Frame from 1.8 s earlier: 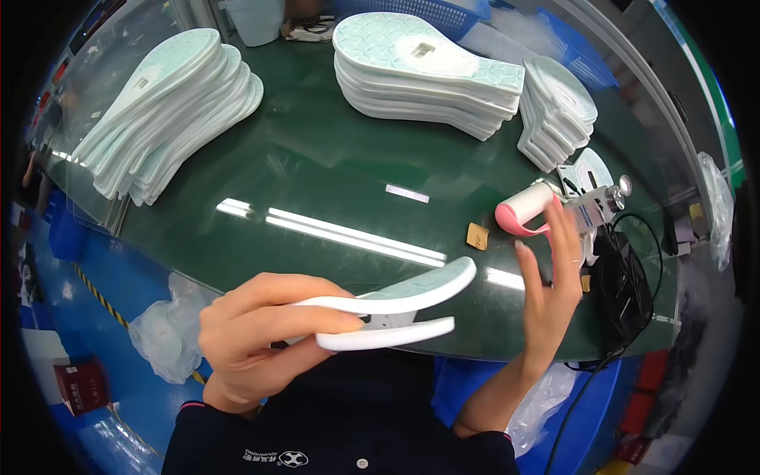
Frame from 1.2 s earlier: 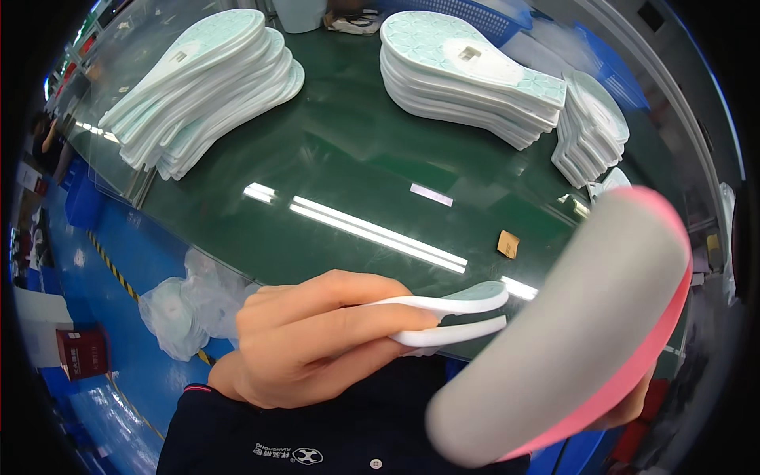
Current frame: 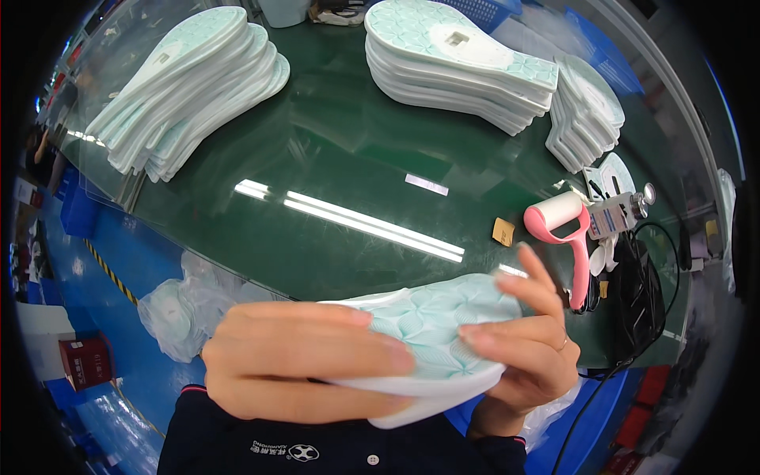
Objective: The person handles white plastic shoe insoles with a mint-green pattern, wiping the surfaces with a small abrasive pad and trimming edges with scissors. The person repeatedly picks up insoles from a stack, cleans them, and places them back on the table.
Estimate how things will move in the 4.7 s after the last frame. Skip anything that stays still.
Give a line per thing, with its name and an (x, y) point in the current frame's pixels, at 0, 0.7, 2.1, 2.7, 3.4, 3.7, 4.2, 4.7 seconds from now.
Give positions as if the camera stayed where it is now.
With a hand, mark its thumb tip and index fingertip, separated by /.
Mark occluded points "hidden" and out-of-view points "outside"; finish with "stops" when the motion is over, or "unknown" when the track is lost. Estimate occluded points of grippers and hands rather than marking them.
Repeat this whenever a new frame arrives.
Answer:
white paddle-shaped plastic shell with mint pattern: (425, 338) (435, 344) (375, 296) (372, 278) (386, 290) (387, 279) (403, 296) (403, 264)
small tan abrasive pad: (503, 232) (503, 232) (487, 242) (490, 412) (471, 418) (545, 385) (539, 312) (530, 263)
left hand: (366, 408)/(379, 392) (400, 410)/(368, 281) (409, 374)/(436, 346) (426, 362)/(444, 331) (429, 376)/(453, 335) (415, 367)/(441, 324) (394, 394)/(418, 346) (409, 315)/(287, 166)
right hand: (454, 384)/(484, 328) (479, 328)/(486, 310) (507, 240)/(513, 238) (448, 406)/(479, 381) (406, 401)/(452, 386) (496, 367)/(544, 341) (498, 319)/(530, 252) (445, 315)/(487, 252)

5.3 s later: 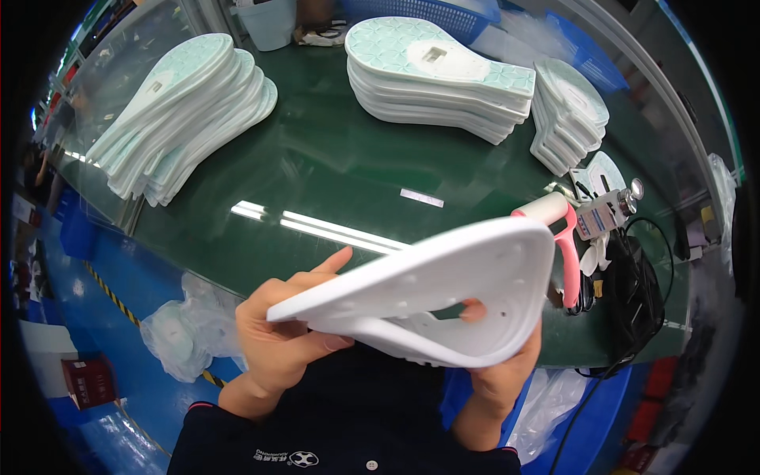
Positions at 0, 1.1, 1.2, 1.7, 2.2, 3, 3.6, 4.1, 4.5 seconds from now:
white paddle-shaped plastic shell with mint pattern: (427, 297) (428, 296) (421, 305) (402, 268) (392, 285) (406, 288) (449, 330) stops
pink lint roller: (560, 226) (556, 229) (566, 227) (493, 330) (590, 268) (561, 232) stops
small tan abrasive pad: hidden hidden hidden hidden hidden hidden (471, 417) (464, 411) (459, 404)
left hand: (354, 343)/(322, 300) (371, 353)/(385, 325) (366, 357)/(386, 335) (367, 318)/(374, 297) (345, 339)/(344, 313) (357, 344)/(351, 315) (391, 374)/(408, 344) (395, 378)/(410, 351) (401, 372)/(408, 355)
right hand: (453, 363)/(504, 272) (563, 255)/(576, 239) (579, 260)/(591, 245) (537, 374)/(552, 340) (595, 307)/(607, 287) (524, 278)/(533, 275) (424, 400)/(473, 383) (397, 393)/(441, 382) (403, 385)/(439, 376)

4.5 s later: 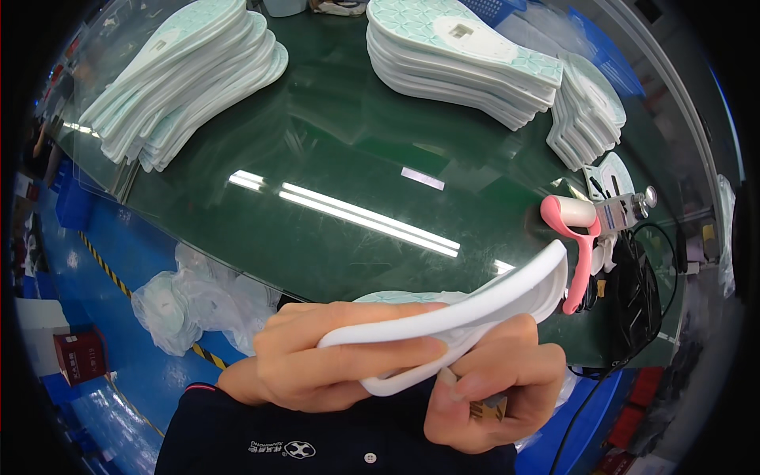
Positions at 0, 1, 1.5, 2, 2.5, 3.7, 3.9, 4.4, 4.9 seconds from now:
white paddle-shaped plastic shell with mint pattern: (469, 321) (470, 321) (466, 317) (453, 309) (460, 312) (434, 303) (428, 300) (398, 314) (416, 324)
small tan abrasive pad: (487, 406) (527, 406) (484, 421) (498, 397) hidden (531, 262) stops
left hand: (413, 364)/(425, 347) (422, 365)/(437, 339) (413, 362)/(453, 331) (415, 357)/(445, 328) (412, 365)/(420, 332) (374, 297)/(363, 273) (386, 328)/(362, 282) (407, 361)/(405, 315) (391, 351)/(383, 347)
right hand: (418, 380)/(465, 373) (456, 389)/(516, 374) (425, 393)/(483, 396) (428, 381)/(484, 370) (582, 270)/(588, 256) (476, 337)/(516, 299) (452, 312)/(519, 222) (429, 347)/(574, 269) (504, 320)/(621, 277)

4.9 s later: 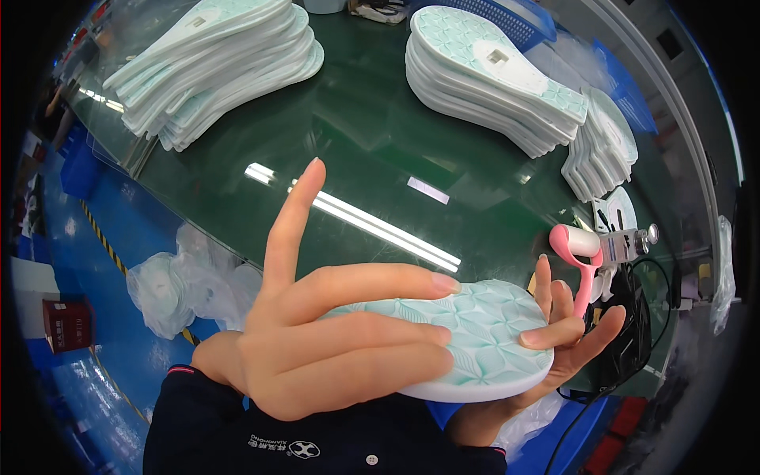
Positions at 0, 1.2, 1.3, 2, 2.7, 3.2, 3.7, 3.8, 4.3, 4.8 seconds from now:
white paddle-shaped plastic shell with mint pattern: (457, 332) (498, 55) (499, 56) (503, 49) (500, 55) stops
white paddle-shaped plastic shell with mint pattern: (199, 21) (199, 21) (199, 21) (199, 21) (197, 23) outside (515, 286) (528, 277) (532, 286) (521, 291)
left hand: (424, 356)/(425, 352) (419, 12)/outside (420, 16)/(391, 4) (426, 10)/(403, 1) (251, 11)/(235, 7) outside (460, 376)/(493, 331) (462, 355)/(487, 278) (424, 333)/(438, 258) (401, 343)/(410, 301)
right hand: (519, 335)/(624, 305) (597, 106)/(614, 96) (590, 111)/(610, 101) (586, 114)/(616, 110) (499, 278)/(513, 245) (474, 301)/(484, 269) (463, 408)/(504, 265) (534, 379)/(507, 272) (585, 362)/(562, 299) (548, 407)/(579, 320)

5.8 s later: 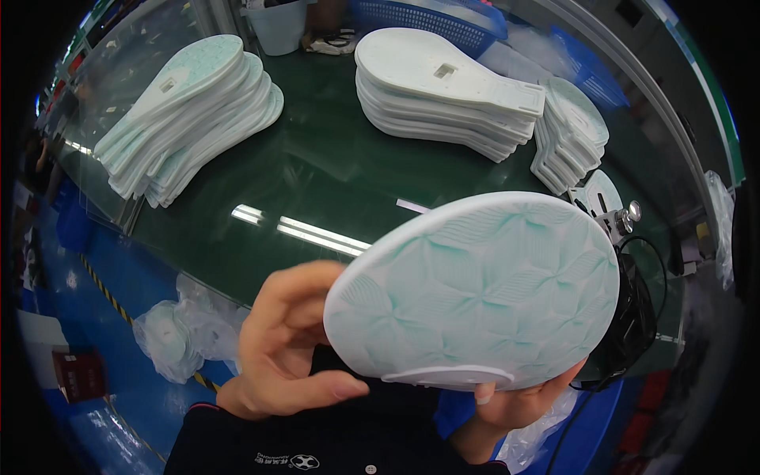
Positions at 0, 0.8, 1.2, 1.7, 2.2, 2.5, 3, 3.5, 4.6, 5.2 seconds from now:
white paddle-shaped plastic shell with mint pattern: (475, 303) (457, 348) (451, 326) (408, 293) (432, 335) (437, 353) (432, 362) (434, 361) (430, 358) (425, 350)
small tan abrasive pad: hidden hidden hidden (516, 286) (518, 341) (511, 431) (491, 424) (494, 420) (487, 417) (481, 408)
left hand: (374, 373)/(344, 267) (353, 333)/(390, 295) (360, 312)/(383, 259) (337, 298)/(359, 258) (370, 353)/(389, 311) (378, 368)/(393, 329) (377, 380)/(387, 352) (378, 383)/(387, 368) (376, 371)/(388, 350) (367, 357)/(389, 331)
right hand: (578, 377)/(574, 314) (548, 358)/(540, 304) (533, 338)/(507, 296) (524, 294)/(537, 287) (595, 362)/(612, 343) (466, 403)/(519, 398) (452, 388)/(501, 404) (439, 400)/(487, 410) (437, 379)/(467, 397) (437, 369)/(475, 384)

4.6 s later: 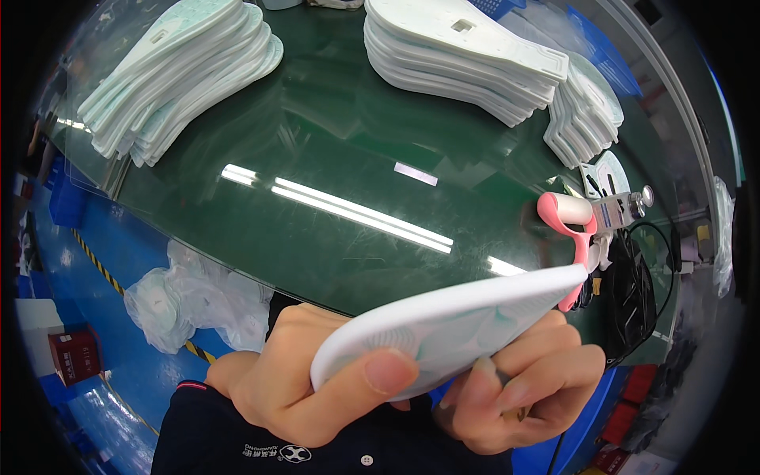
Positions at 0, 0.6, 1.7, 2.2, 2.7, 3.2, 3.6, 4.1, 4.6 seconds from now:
white paddle-shaped plastic shell with mint pattern: (449, 335) (443, 325) (439, 316) (425, 242) (419, 248) (433, 271) (449, 318) (434, 338) (377, 298)
small tan abrasive pad: (517, 410) (505, 397) hidden hidden hidden hidden (597, 255) (597, 255) hidden
left hand: (380, 352)/(393, 322) (368, 333)/(394, 298) (294, 300)/(354, 276) (353, 315)/(350, 216) (313, 316)/(303, 216) (341, 344)/(325, 221) (354, 372)/(343, 241) (327, 396)/(338, 268) (277, 350)/(302, 248)
right hand: (453, 360)/(494, 385) (453, 347)/(501, 368) (582, 261)/(574, 248) (440, 371)/(438, 312) (442, 380)/(433, 328) (470, 392)/(528, 271) (514, 355)/(568, 299) (638, 315)/(558, 300) (470, 358)/(466, 335)

